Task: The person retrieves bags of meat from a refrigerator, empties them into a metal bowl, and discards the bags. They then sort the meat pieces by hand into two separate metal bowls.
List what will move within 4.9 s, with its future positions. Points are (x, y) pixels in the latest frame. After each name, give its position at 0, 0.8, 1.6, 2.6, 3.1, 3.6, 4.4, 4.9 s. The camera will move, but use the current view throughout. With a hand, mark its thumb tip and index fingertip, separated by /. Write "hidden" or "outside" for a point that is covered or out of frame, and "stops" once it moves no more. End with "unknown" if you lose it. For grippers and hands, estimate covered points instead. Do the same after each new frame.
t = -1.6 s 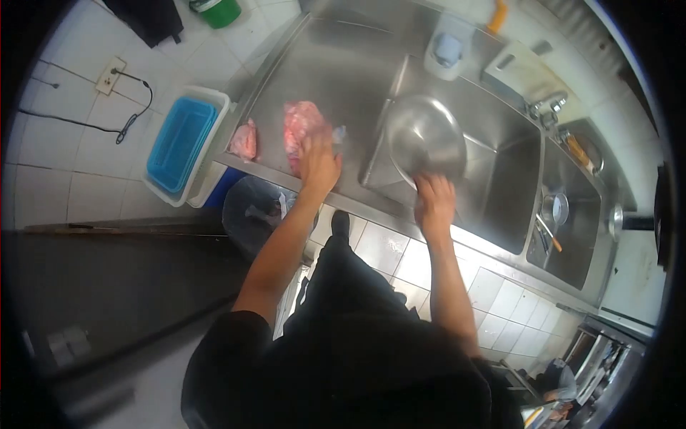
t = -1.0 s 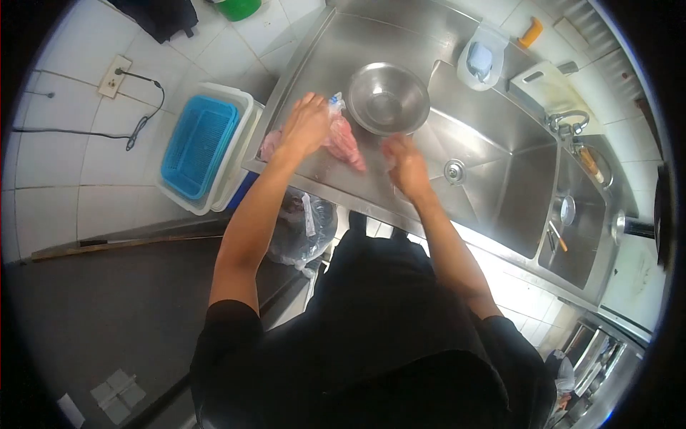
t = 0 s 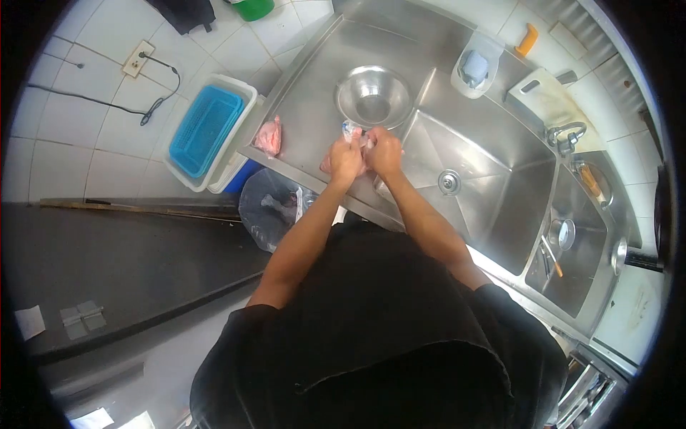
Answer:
large clear plastic meat bag: (354, 152) (363, 158) (361, 141) (370, 46) (232, 186) hidden hidden hidden
small knotted bag of meat: (269, 136) (269, 136) (269, 136) (269, 136) (269, 136) (274, 130) (351, 129) (372, 125)
left hand: (363, 131)/(357, 139) (337, 152)/(334, 141) (321, 136)/(325, 129) (344, 39)/(352, 36) (213, 178)/(217, 176) (279, 125)/(269, 123) (331, 121)/(328, 99) (359, 134)/(354, 112)
right hand: (367, 141)/(372, 137) (400, 152)/(404, 149) (408, 143)/(412, 139) (407, 19)/(406, 18) (395, 124)/(395, 121) (368, 165)/(370, 162) (364, 129)/(357, 116) (388, 127)/(385, 111)

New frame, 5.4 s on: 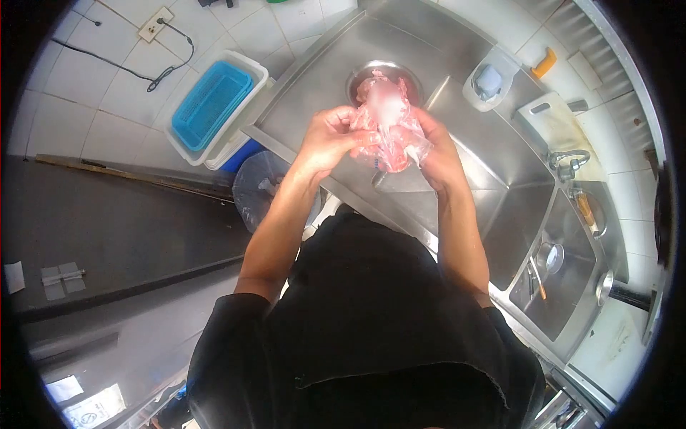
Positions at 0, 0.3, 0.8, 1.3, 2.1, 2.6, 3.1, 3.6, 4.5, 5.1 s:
small knotted bag of meat: (388, 133) (389, 140) (392, 135) (393, 132) (398, 145) (398, 161) (410, 171) (406, 169) (257, 294) (225, 343)
left hand: (374, 135)/(371, 127) (380, 140)/(369, 135) (371, 125)/(378, 108) (361, 113)/(375, 114) (384, 131)/(387, 117) (393, 136)/(396, 137) (400, 146)/(401, 146) (400, 162)/(404, 154) (251, 295)/(241, 280) (222, 346)/(211, 331)
right hand: (395, 129)/(390, 111) (390, 122)/(386, 116) (407, 111)/(398, 105) (410, 145)/(402, 114) (415, 142)/(405, 141) (419, 152)/(408, 154) (424, 168)/(415, 158) (411, 168)/(409, 151) (260, 295)/(243, 275) (229, 342)/(218, 330)

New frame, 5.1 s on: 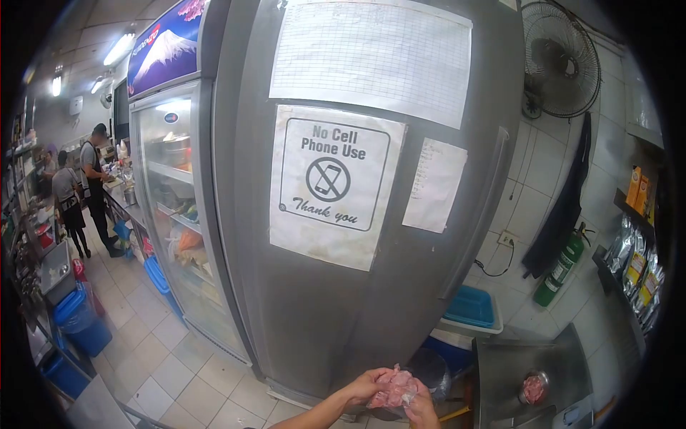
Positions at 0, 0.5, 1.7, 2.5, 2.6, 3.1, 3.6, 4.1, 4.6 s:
small knotted bag of meat: (393, 388) (371, 384) (362, 381) (360, 382) (360, 383) (363, 384) (361, 382) stops
left hand: (391, 387)/(398, 374) (366, 382)/(369, 370) (356, 373)/(355, 367) (354, 369)/(355, 370) (355, 370)/(355, 371) (357, 371)/(359, 374) (357, 372)/(357, 373) (354, 372)/(352, 375) (353, 372)/(350, 375)
right hand: (404, 392)/(403, 380) (371, 385)/(375, 374) (358, 384)/(363, 374) (357, 387)/(362, 376) (358, 387)/(363, 376) (359, 385)/(363, 374) (357, 385)/(362, 374) stops

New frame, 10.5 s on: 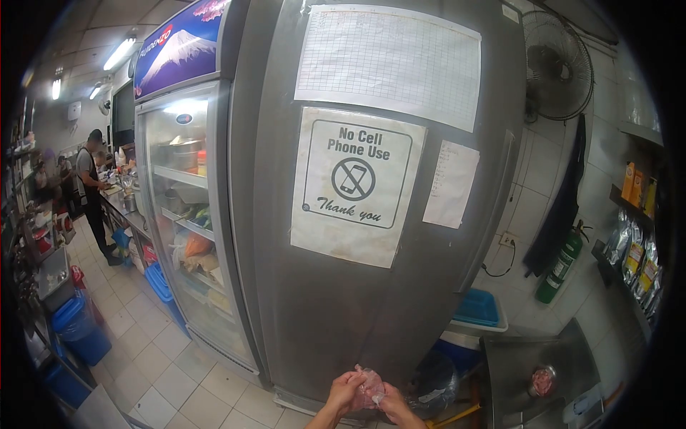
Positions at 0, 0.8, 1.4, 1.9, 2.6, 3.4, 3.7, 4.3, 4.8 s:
right hand: (368, 392)/(369, 389) (366, 392)/(367, 388) (368, 392)/(368, 386) (367, 392)/(367, 385) (364, 393)/(359, 387) (355, 405)/(354, 400) (363, 403)/(358, 400) (368, 393)/(366, 389) (370, 397)/(362, 387)

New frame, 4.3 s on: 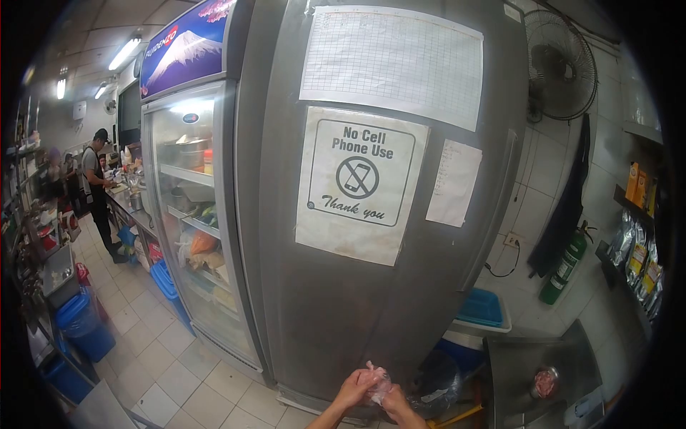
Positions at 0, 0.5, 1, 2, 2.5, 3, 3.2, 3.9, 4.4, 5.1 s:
small knotted bag of meat: (378, 385) (376, 384) (375, 385) (404, 353) (433, 358) (444, 364) (446, 365) (464, 363) (459, 365) (459, 367)
left hand: (376, 377)/(372, 374) (374, 379)/(366, 375) (370, 376)/(367, 372) (395, 351)/(396, 345) (422, 349)/(429, 345) (441, 352)/(445, 348) (444, 351)/(446, 352) (453, 371)/(459, 358) (451, 371)/(454, 358) (446, 372)/(446, 370)
right hand: (370, 391)/(368, 387) (372, 394)/(364, 384) (369, 387)/(371, 381) (414, 360)/(414, 347) (447, 361)/(447, 350) (451, 367)/(454, 351) (454, 367)/(455, 353) (475, 357)/(472, 348) (470, 361)/(469, 349) (463, 369)/(466, 356)

